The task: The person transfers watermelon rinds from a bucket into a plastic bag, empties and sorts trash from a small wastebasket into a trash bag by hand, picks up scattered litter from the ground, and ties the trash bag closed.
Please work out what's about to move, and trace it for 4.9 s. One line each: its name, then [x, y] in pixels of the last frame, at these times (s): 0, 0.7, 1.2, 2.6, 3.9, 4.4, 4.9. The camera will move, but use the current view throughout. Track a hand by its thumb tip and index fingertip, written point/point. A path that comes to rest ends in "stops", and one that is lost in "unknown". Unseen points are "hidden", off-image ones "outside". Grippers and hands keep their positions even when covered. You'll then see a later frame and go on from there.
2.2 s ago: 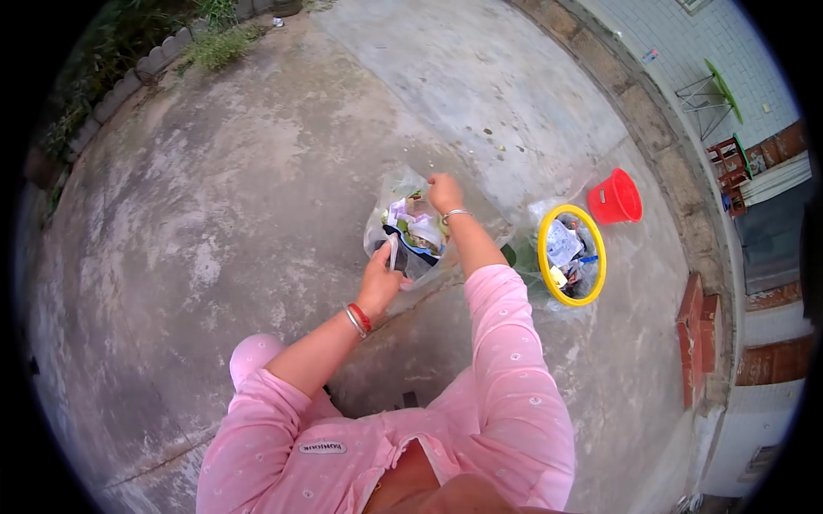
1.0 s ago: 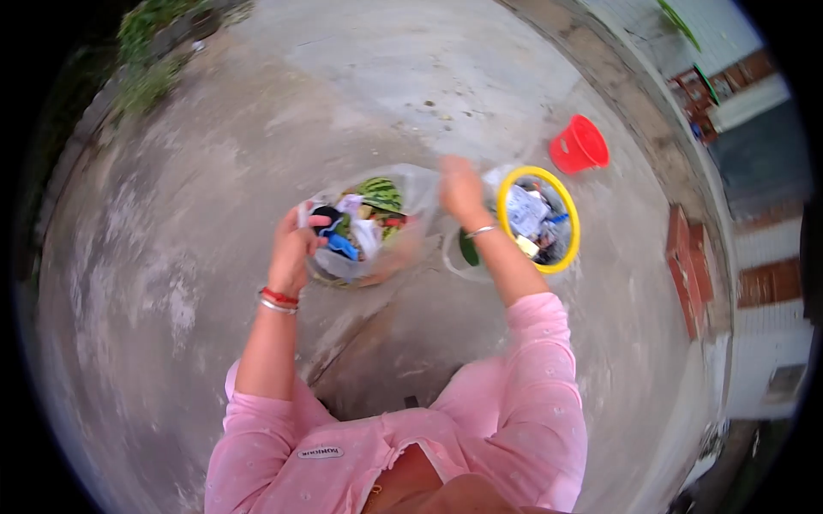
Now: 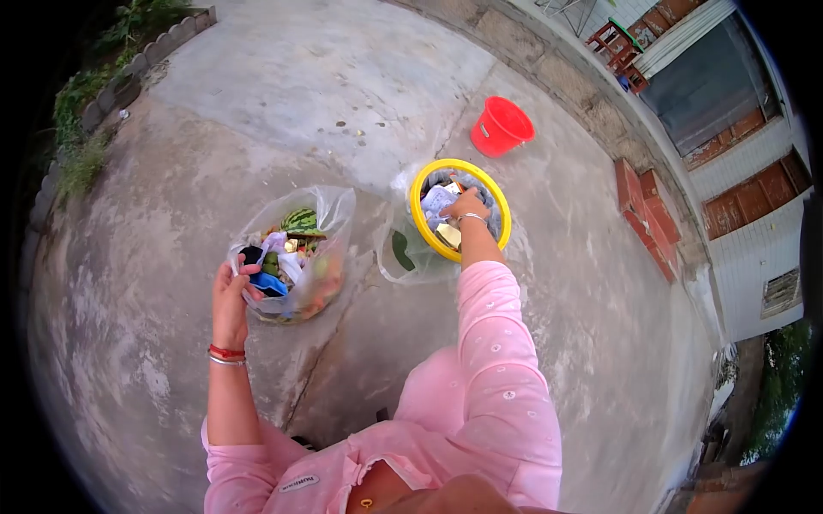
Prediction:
clear plastic trash bag: [296, 254] [298, 258] [295, 259] [273, 286] [284, 271] [298, 255] [276, 261]
bunch of white packaging and black plastic: [445, 202] [467, 198] [513, 155] [303, 228] stops
purple and white printed packet: hidden [441, 185] [441, 185] [441, 185] [441, 185] [371, 236] [351, 215]
left hand: [245, 277]/[243, 256] [255, 277]/[254, 254] [258, 274]/[255, 250] [247, 293]/[229, 260] [249, 292]/[229, 264] [255, 296]/[236, 268] [250, 295]/[238, 266]
right hand: [443, 214]/[474, 195] [479, 201]/[491, 188] [531, 151]/[539, 150] [315, 219]/[321, 207] [292, 191]/[289, 181] [361, 249]/[361, 241] [367, 246]/[370, 233]

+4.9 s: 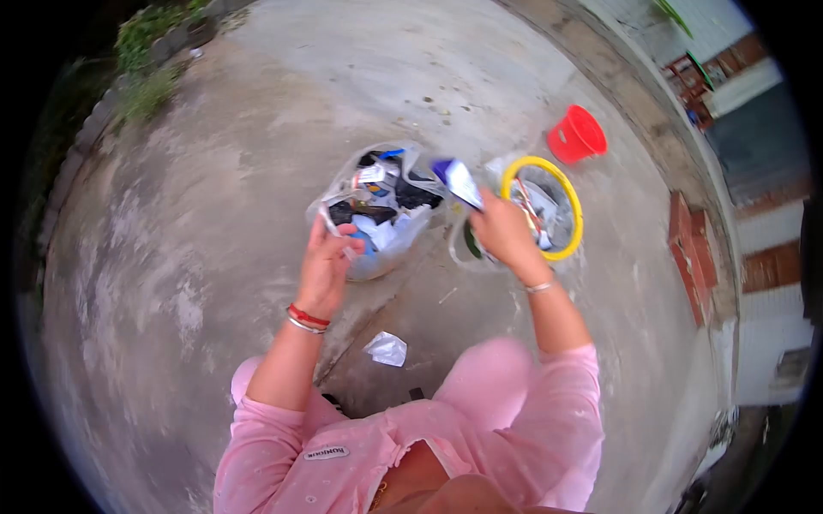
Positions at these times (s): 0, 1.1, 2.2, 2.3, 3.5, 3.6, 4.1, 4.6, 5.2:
clear plastic trash bag: [377, 209] [417, 210] [385, 220] [379, 230] [385, 216] [378, 219] [347, 243] [354, 247] [350, 239]
purple and white printed packet: [459, 182] [375, 224] [375, 224] [375, 224] hidden hidden hidden hidden hidden
bunch of orange, silver and yellow wrappers: [530, 216] [514, 213] [460, 153] [381, 191] [353, 268] stops
left hand: [344, 238]/[331, 207] [369, 233]/[357, 207] [349, 238]/[336, 211] [347, 241]/[335, 212] [352, 229]/[353, 215] [336, 227]/[340, 214] [247, 214]/[253, 196] [306, 246]/[313, 235] [282, 229]/[290, 218]
right hand: [472, 215]/[475, 203] [517, 223]/[523, 206] [498, 150]/[497, 140] [410, 176]/[403, 173] [410, 194]/[418, 185] [414, 179]/[420, 176] [430, 122]/[423, 132] [421, 236]/[422, 230] [391, 355]/[384, 349]

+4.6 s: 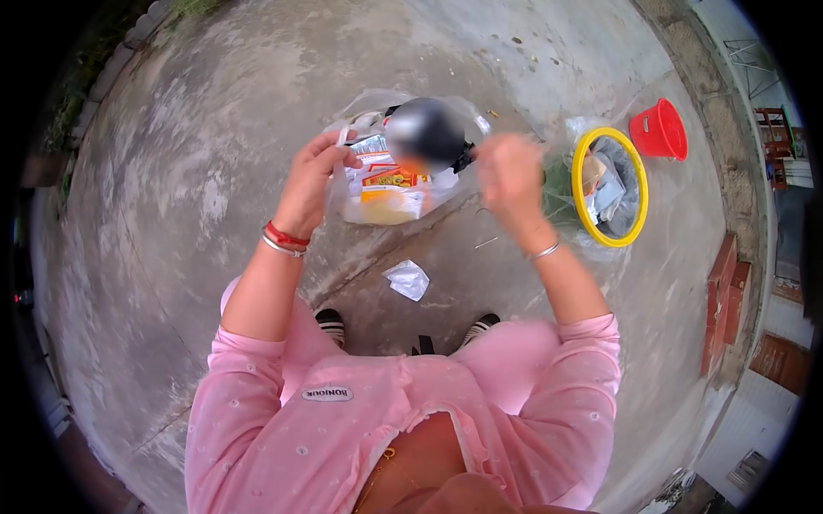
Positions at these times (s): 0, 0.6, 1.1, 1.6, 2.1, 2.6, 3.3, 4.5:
clear plastic trash bag: [401, 161] [399, 151] [397, 151] [418, 160] [433, 163] [428, 165] [417, 165] [395, 162]
crumpled white paper: [408, 280] [404, 278] [383, 186] [398, 180] [398, 180] [398, 180] [398, 180] hidden
bunch of brown paper and wrappers: [601, 181] [601, 181] [601, 181] [592, 174] [581, 167] [591, 178] [662, 135] [388, 169]
left hand: [345, 148]/[358, 138] [322, 124]/[335, 114] [325, 116]/[329, 101] [356, 123]/[361, 108] [374, 123]/[375, 112] [354, 122]/[361, 114] [346, 127]/[349, 115] [313, 148]/[319, 123]
right hand: [481, 169]/[485, 162] [410, 288]/[404, 280] [389, 177]/[394, 128] [607, 178]/[623, 173] [585, 186]/[600, 176] [621, 184]/[628, 179] [691, 162]/[686, 159] [368, 170]/[364, 161]

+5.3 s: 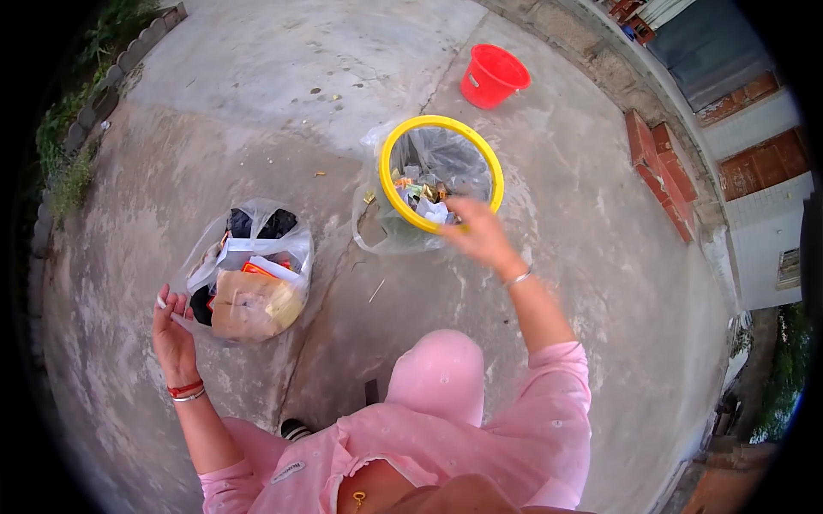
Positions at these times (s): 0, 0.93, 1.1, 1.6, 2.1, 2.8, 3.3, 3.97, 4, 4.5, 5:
clear plastic trash bag: [249, 272] [202, 317] [217, 302] [261, 258] [274, 255] [245, 278] [222, 298] [233, 280] [234, 279] [226, 288] [226, 287]
green wastebasket with yellow rim: [436, 180] [303, 194] [198, 263] [129, 385] [178, 333] [140, 292] [414, 125] [468, 220] stops
left hand: [165, 301]/[167, 284] [155, 333]/[160, 319] [147, 339]/[152, 326] [161, 369]/[161, 351] [165, 362]/[164, 342] [161, 359]/[159, 336] [157, 346]/[157, 321] [153, 327]/[157, 297] stops
right hand: [453, 223]/[453, 200] [378, 167]/[386, 139] [194, 237]/[201, 207] [141, 334]/[138, 325] [223, 264]/[214, 266] [239, 202]/[227, 198] [478, 130]/[483, 129] [444, 272]/[455, 263] [442, 274]/[454, 259] [286, 237]/[276, 238] [283, 235]/[283, 228]

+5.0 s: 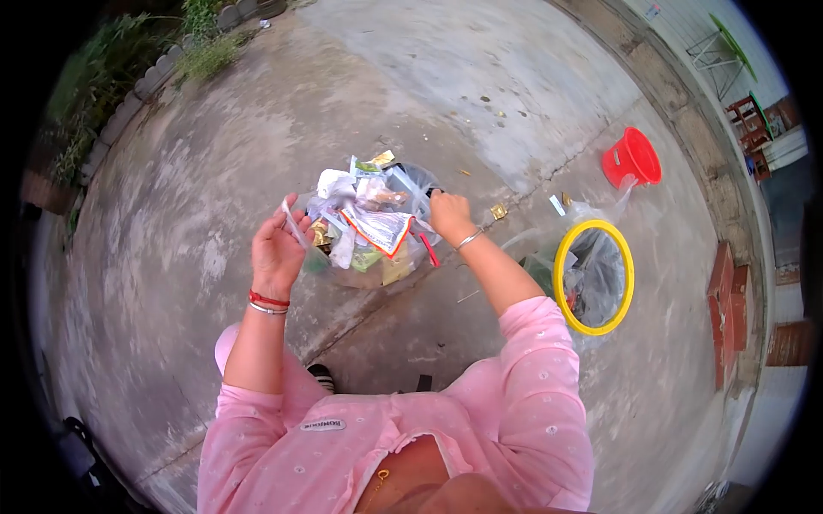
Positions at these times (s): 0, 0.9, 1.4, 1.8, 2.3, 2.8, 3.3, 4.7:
orange snack packet with silver back: [378, 231] [378, 231] [378, 231] [378, 231] [378, 231] [378, 231] [400, 303] [247, 220]
left hand: [280, 214]/[294, 197] [288, 213]/[299, 195] [275, 214]/[284, 197] [281, 212]/[291, 194] [276, 209]/[288, 191] [281, 213]/[295, 196] [280, 212]/[295, 197] [384, 199]/[392, 203]
right hand: [434, 207]/[437, 202] [366, 155]/[371, 149] [329, 230]/[332, 215] [319, 217]/[317, 215] [406, 255]/[400, 235] [399, 246]/[391, 234] [408, 317]/[400, 311] [378, 239]/[379, 234]

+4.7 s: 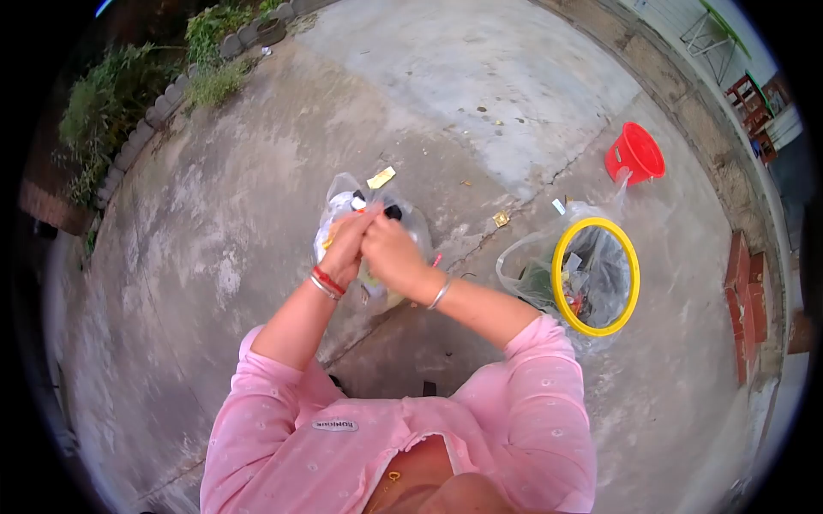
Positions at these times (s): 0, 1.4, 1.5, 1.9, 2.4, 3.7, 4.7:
clear plastic trash bag: [370, 238] [278, 255] [285, 253] [297, 255] [294, 255] [304, 251] [301, 256]
left hand: [373, 211]/[382, 215] [229, 221]/[232, 223] [230, 222]/[232, 223] [235, 218]/[235, 222] [240, 217]/[242, 221] [246, 226]/[252, 228] [243, 231]/[250, 229]
right hand: [370, 250]/[370, 244] [516, 335]/[520, 337] [506, 321]/[508, 323] [481, 224]/[478, 224] [543, 137]/[542, 143] [551, 296]/[553, 301] [547, 310]/[550, 285]

